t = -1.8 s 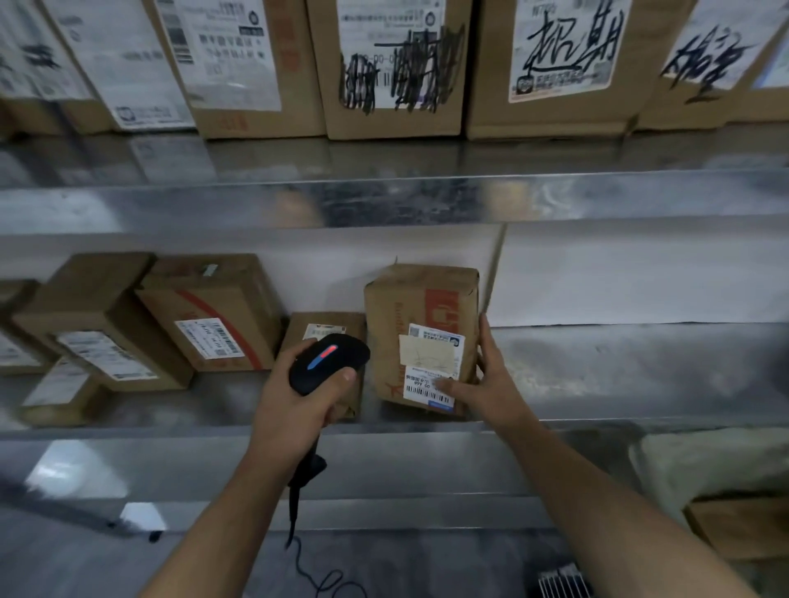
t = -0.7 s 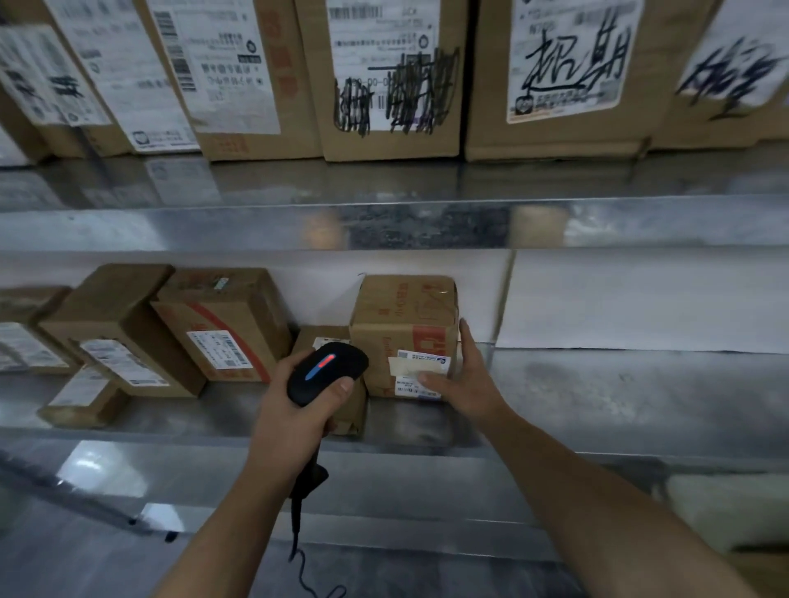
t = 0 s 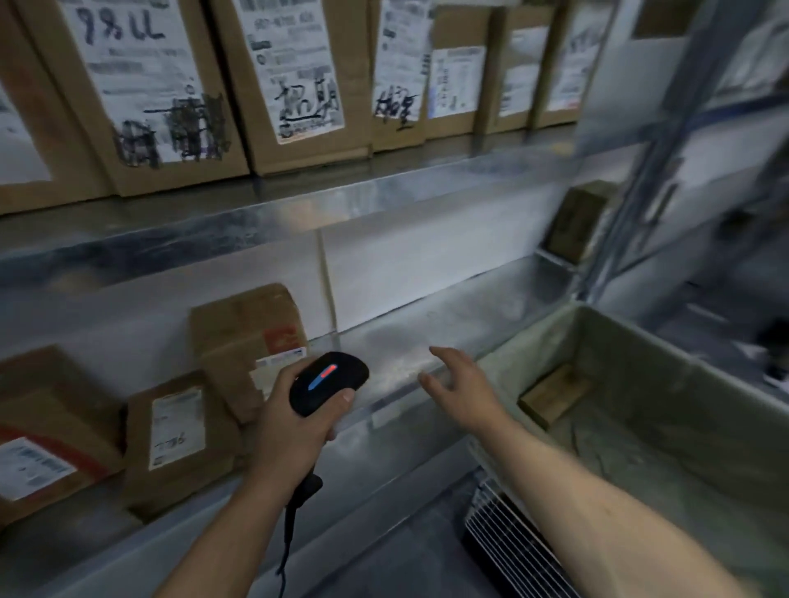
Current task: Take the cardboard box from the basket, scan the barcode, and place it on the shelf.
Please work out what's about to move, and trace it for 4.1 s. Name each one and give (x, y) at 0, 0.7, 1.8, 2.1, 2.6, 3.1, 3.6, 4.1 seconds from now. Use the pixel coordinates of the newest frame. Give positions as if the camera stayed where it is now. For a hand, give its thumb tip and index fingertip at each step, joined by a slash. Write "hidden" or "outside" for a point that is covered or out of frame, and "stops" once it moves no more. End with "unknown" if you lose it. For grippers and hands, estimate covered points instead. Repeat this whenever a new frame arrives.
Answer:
black barcode scanner: (327, 382) (522, 390) (605, 357) (584, 342) (560, 345) stops
tall narrow cardboard box: (555, 395) (555, 395) (555, 395) (555, 395) (562, 391) (571, 409) (572, 413) (588, 429)
left hand: (349, 392)/(328, 362) (545, 415)/(525, 377) (625, 370)/(605, 347) (600, 351)/(584, 334) (571, 349)/(558, 340) (570, 350)/(558, 346) stops
right hand: (420, 375)/(430, 349) (596, 428)/(611, 406) (655, 414)/(663, 403) (615, 391)/(625, 387) (554, 383)/(566, 382) (560, 393)/(595, 393) (559, 400)/(589, 394) (561, 403)/(604, 410)

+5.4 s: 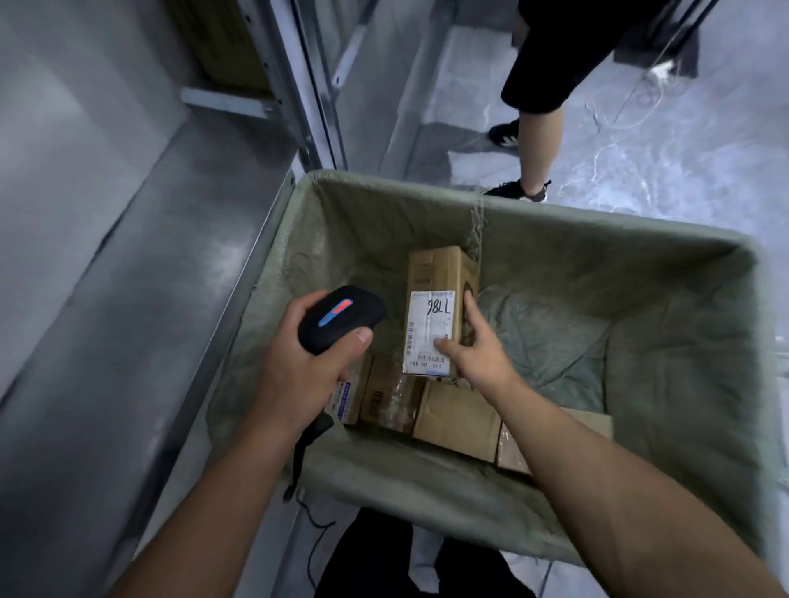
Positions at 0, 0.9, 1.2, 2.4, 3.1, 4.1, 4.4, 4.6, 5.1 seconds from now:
black barcode scanner: (340, 318) outside outside outside outside outside outside outside outside
tall narrow cardboard box: (438, 311) (408, 363) (330, 427) outside outside outside outside outside outside
left hand: (370, 329)/(340, 295) outside outside unknown
right hand: (430, 340)/(466, 285) (441, 413)/(429, 282) (390, 472)/(345, 323) outside/(112, 517) outside outside outside outside outside/(83, 527)

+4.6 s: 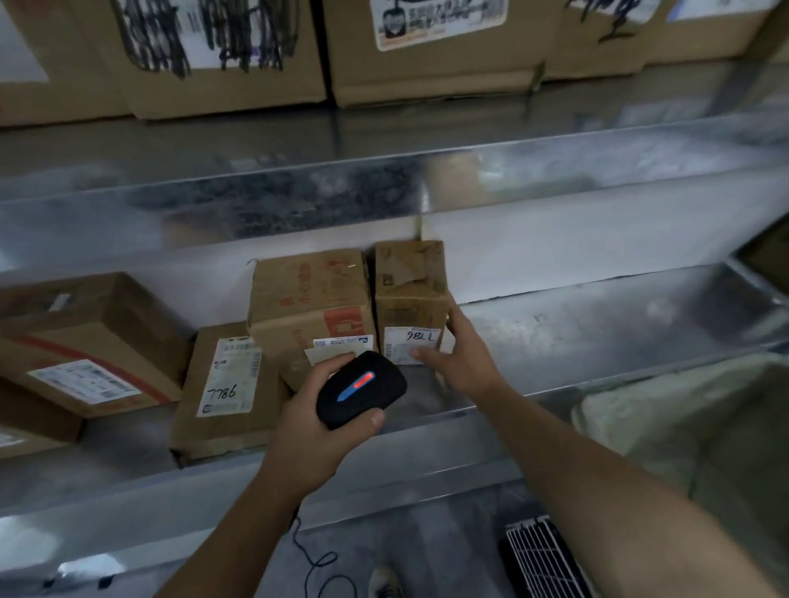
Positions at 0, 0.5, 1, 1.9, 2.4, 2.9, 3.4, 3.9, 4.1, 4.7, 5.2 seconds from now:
black barcode scanner: (360, 388) (526, 442) outside outside outside outside outside outside outside outside outside
tall narrow cardboard box: (411, 300) (392, 293) stops
left hand: (377, 417)/(357, 360) (558, 490)/(522, 404) outside outside outside outside outside outside outside outside outside
right hand: (401, 349)/(435, 294) (582, 427)/(606, 379) outside outside outside outside outside outside outside outside outside

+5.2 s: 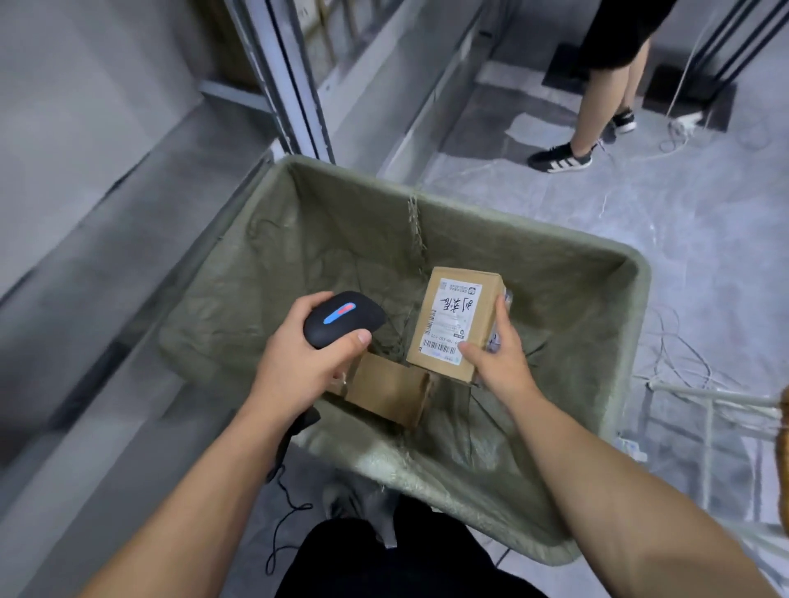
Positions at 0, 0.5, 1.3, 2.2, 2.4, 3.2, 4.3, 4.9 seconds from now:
black barcode scanner: (343, 318) (273, 372) outside outside outside outside outside (134, 381)
cardboard box with white and purple tape: (459, 323) (412, 282) (202, 384) outside outside outside outside outside
left hand: (365, 335)/(342, 298) (300, 396)/(277, 345) outside outside outside outside outside (166, 396)/(133, 354)
right hand: (457, 347)/(501, 291) (419, 307)/(481, 236) (257, 377)/(282, 292) outside outside outside (147, 392)/(165, 329) (334, 361)/(359, 320)

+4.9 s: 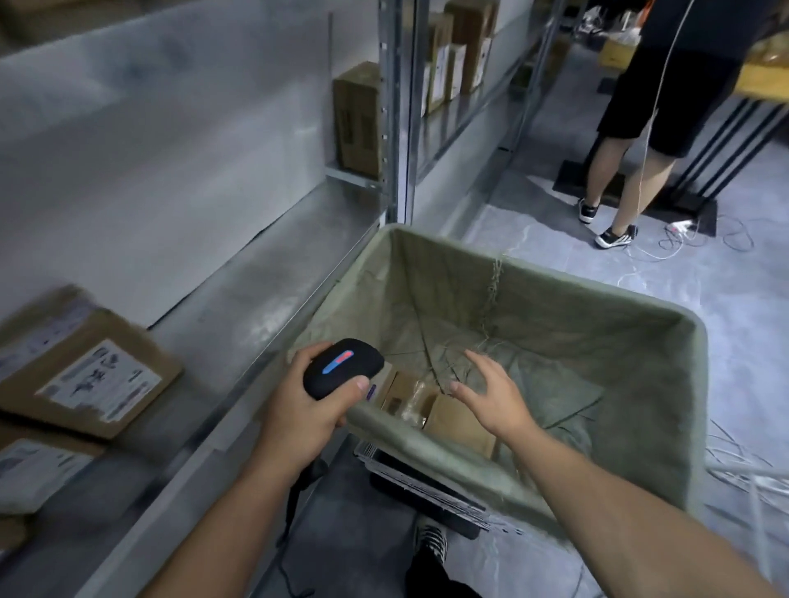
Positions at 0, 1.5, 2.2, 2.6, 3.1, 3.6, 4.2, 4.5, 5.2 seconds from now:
black barcode scanner: (341, 367) (422, 330) (432, 331) (431, 333) (435, 333) (440, 327) (416, 301) (391, 313) (306, 370)
small cardboard box marked 7786: (460, 427) (476, 392) (506, 402) (513, 404) (499, 410) (497, 393) (500, 318) (494, 312) (458, 333)
left hand: (366, 381)/(340, 347) (436, 334)/(424, 326) (448, 337)/(434, 325) (446, 339)/(434, 327) (451, 338)/(435, 328) (457, 334)/(439, 319) (435, 305)/(422, 291) (410, 315)/(399, 300) (329, 369)/(317, 347)
right hand: (451, 383)/(466, 351) (469, 422)/(489, 387) (491, 403)/(524, 382) (481, 418)/(524, 387) (495, 418)/(538, 403) (491, 404)/(536, 376) (490, 336)/(532, 293) (483, 329)/(531, 284) (453, 348)/(510, 293)

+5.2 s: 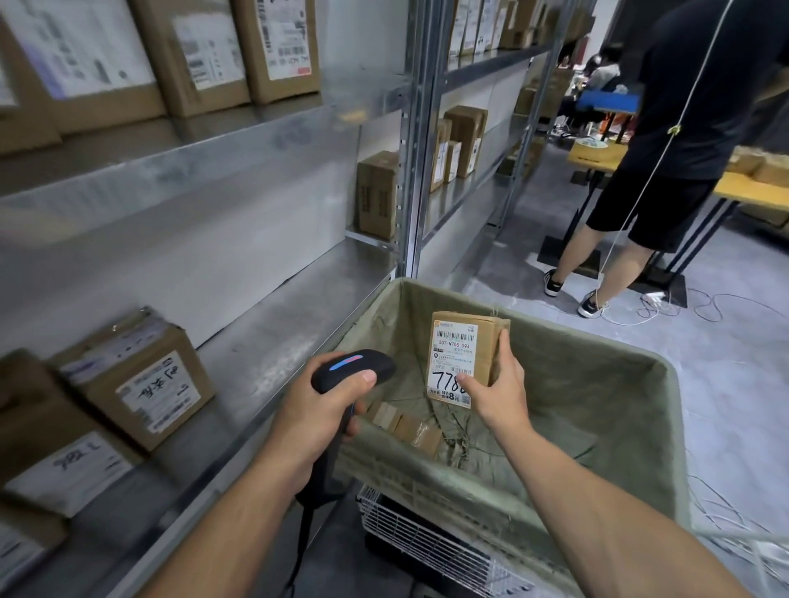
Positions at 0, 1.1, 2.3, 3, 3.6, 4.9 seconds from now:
black barcode scanner: (351, 371) (185, 375) (118, 363) (120, 367) (227, 398) (398, 344)
small cardboard box marked 7786: (466, 359) (297, 323) (221, 325) stops
left hand: (370, 370)/(360, 354) (206, 368)/(185, 354) (153, 352)/(105, 349) (159, 357)/(109, 348) (256, 398)/(231, 378) (411, 350)/(396, 332)
right hand: (461, 374)/(508, 328) (304, 344)/(317, 284) (236, 351)/(227, 297) (237, 346)/(242, 307) (349, 388)/(365, 349) (409, 436)/(421, 422)

